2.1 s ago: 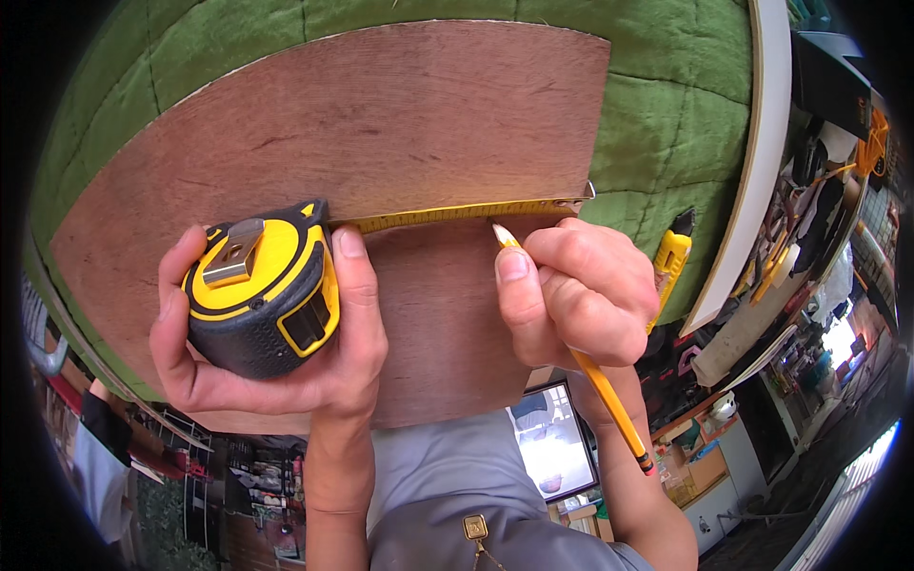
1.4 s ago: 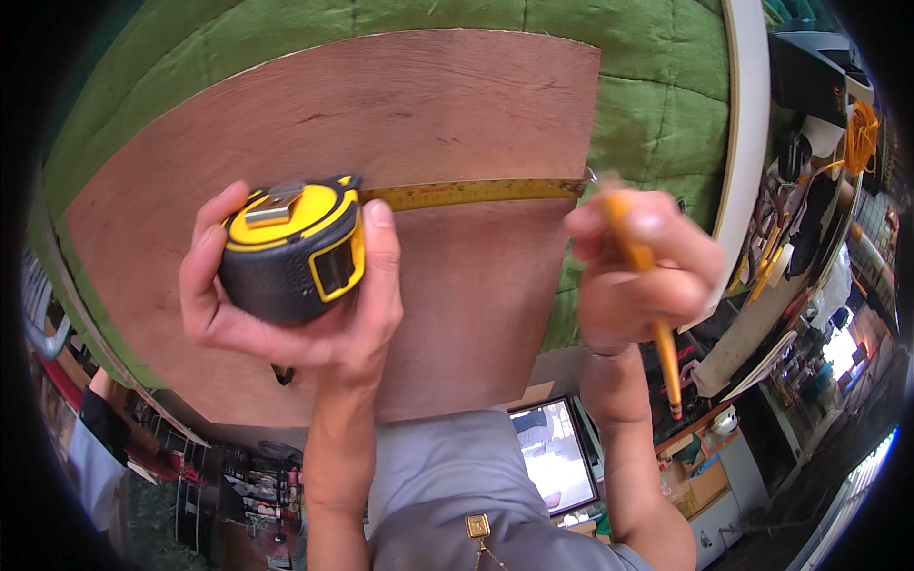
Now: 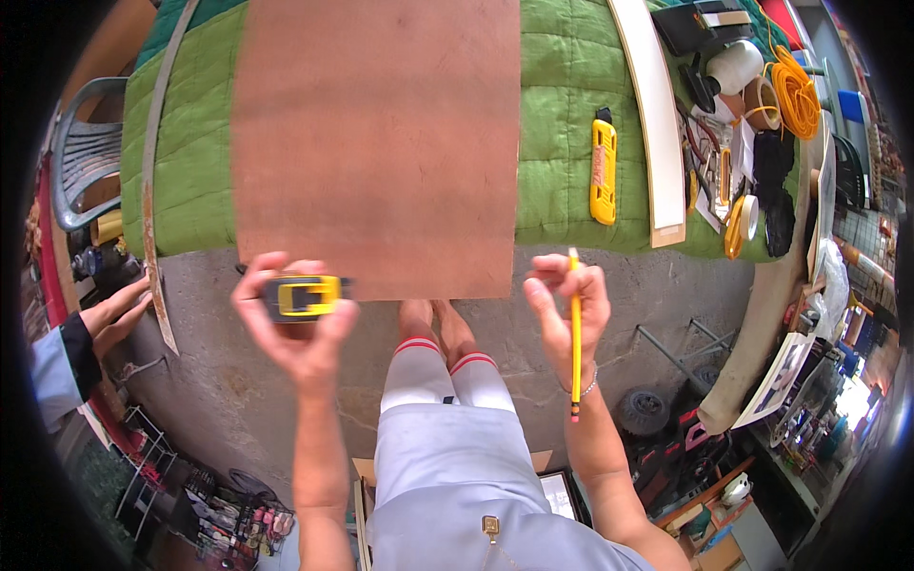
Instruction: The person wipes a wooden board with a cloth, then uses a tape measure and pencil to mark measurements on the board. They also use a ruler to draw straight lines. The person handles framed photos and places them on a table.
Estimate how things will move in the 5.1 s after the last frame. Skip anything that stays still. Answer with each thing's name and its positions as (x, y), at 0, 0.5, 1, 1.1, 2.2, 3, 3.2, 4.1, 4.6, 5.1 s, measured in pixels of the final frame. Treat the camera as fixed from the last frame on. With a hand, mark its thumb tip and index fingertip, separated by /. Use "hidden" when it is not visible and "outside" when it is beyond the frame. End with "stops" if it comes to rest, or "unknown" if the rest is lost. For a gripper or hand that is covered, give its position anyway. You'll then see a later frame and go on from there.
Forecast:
yellow and black tape measure: (304, 297) (396, 233) (355, 181) (354, 182) (349, 188) (348, 190) (348, 190) (352, 169) (364, 30) (361, 34)
yellow pencil: (576, 335) (573, 270) (536, 232) (538, 232) (546, 224) (543, 224) (544, 222) (554, 204) (548, 86) (552, 41)
left hand: (346, 307)/(269, 268) (444, 237)/(367, 215) (402, 177)/(327, 155) (407, 177)/(327, 154) (398, 183)/(323, 158) (399, 184)/(318, 160) (399, 185)/(318, 161) (401, 166)/(323, 130) (414, 34)/(345, 2) (406, 44)/(343, 5)
right hand: (527, 282)/(557, 290) (505, 233)/(542, 224) (502, 181)/(528, 189) (504, 181)/(531, 188) (502, 189)/(535, 214) (502, 190)/(533, 217) (502, 189)/(534, 217) (519, 169)/(536, 178) (524, 49)/(528, 47) (542, 34)/(530, 37)

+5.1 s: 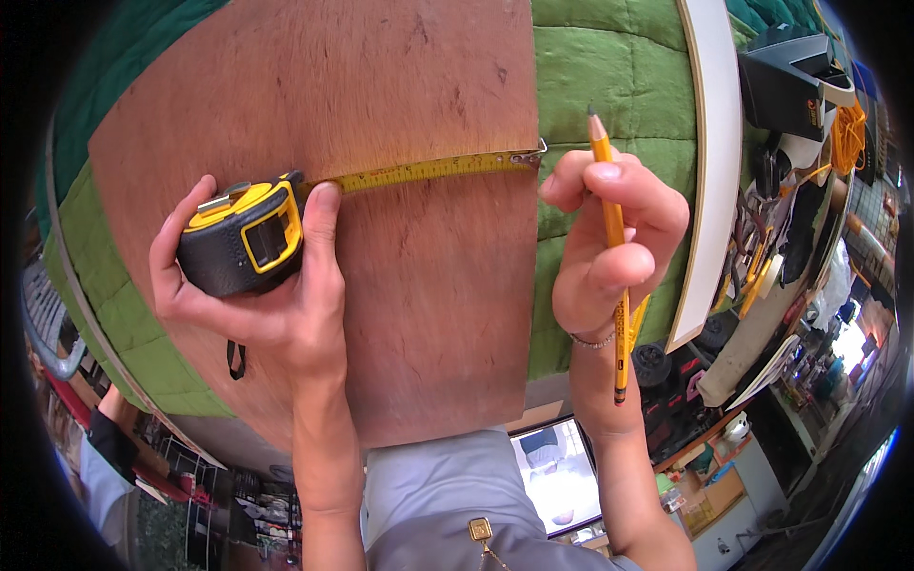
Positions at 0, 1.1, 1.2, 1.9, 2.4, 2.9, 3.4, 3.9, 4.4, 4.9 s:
yellow and black tape measure: (243, 236) (244, 240) (244, 242) (245, 240) (246, 234) (679, 363) (616, 313) (674, 294) stops
yellow pencil: (615, 250) (573, 265) (572, 264) (574, 272) (578, 267) (752, 398) (752, 371) (733, 379) (621, 422) (638, 325)
long rusty metal ruler: (60, 243) (60, 243) (60, 243) (60, 243) (60, 243) (60, 243) (60, 243) (60, 243) (60, 243) (78, 276)
left hand: (327, 191)/(182, 209) (324, 215)/(175, 225) (321, 214)/(173, 225) (322, 215)/(171, 225) (336, 201)/(181, 218) (688, 366)/(675, 303) (613, 304)/(578, 259) (665, 294)/(639, 241) (199, 413)/(153, 431) (220, 437)/(208, 437)
right hand: (602, 257)/(563, 186) (505, 203)/(562, 258) (506, 203)/(563, 260) (506, 206)/(564, 260) (511, 204)/(550, 241) (773, 391)/(754, 352) (740, 329)/(757, 333) (709, 343)/(733, 345) (588, 383)/(606, 389) (644, 260)/(657, 280)

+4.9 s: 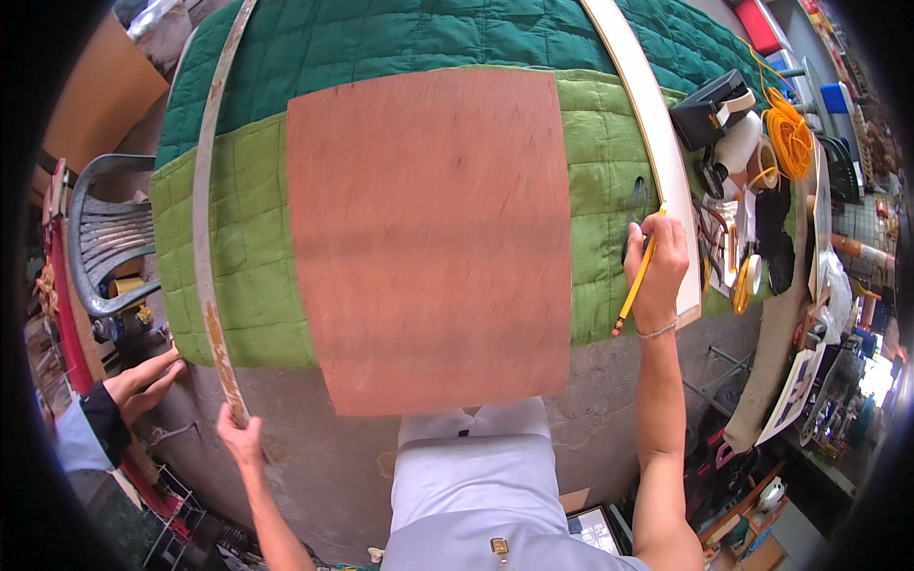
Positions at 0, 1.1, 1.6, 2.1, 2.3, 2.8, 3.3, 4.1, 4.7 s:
yellow pencil: (638, 274) (543, 458) (517, 444) (528, 444) (528, 448) (531, 444) (530, 440) (529, 440) (536, 437)
long rusty metal ruler: (201, 200) (524, 273) (517, 272) (531, 273) (532, 272) (536, 270) (525, 236) stops
left hand: (256, 420)/(244, 415) (506, 399)/(473, 369) (518, 180)/(469, 127) (524, 187)/(486, 130) (527, 181)/(484, 126) (537, 187)/(491, 129) (525, 190)/(482, 132) (508, 187)/(475, 129) (517, 187)/(477, 130)
right hand: (632, 231)/(641, 238) (512, 433)/(541, 432) (491, 417)/(518, 420) (499, 415)/(527, 422) (496, 420)/(525, 426) (497, 415)/(528, 421) stops

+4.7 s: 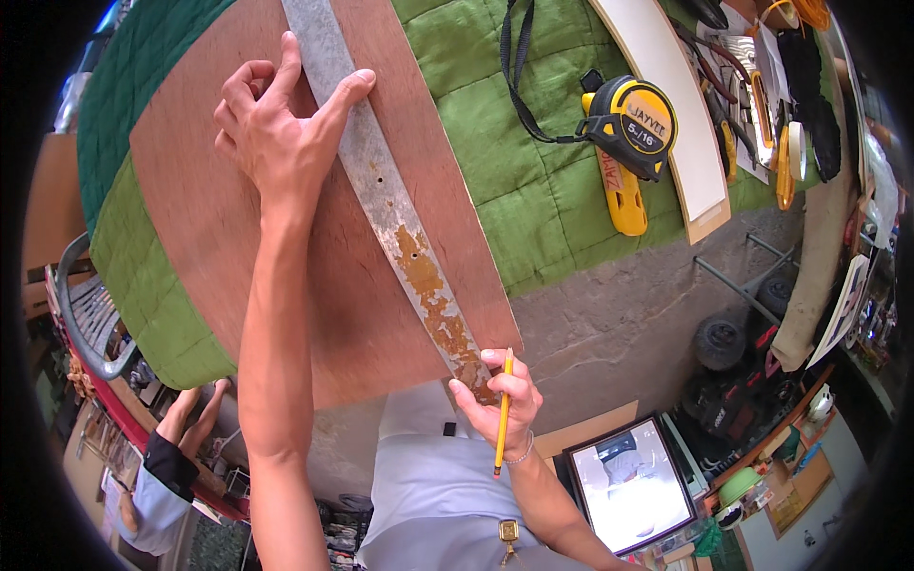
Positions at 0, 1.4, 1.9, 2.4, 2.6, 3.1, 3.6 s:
yellow pencil: (504, 413) (504, 411) (505, 410) (501, 409) (500, 408) outside (441, 11)
long rusty metal ruler: (371, 164) (373, 164) (374, 165) (379, 171) (378, 177) (369, 135) (384, 159)
left hand: (371, 87)/(295, 46) (373, 85)/(300, 45) (372, 83)/(299, 45) (386, 111)/(297, 38) (379, 221)/(327, 83) (389, 225)/(340, 95) (395, 220)/(348, 90)
right hand: (450, 387)/(490, 384) (454, 383)/(493, 384) (453, 383)/(492, 383) (452, 380)/(489, 382) (459, 381)/(490, 380) outside (376, 19)/(389, 31)

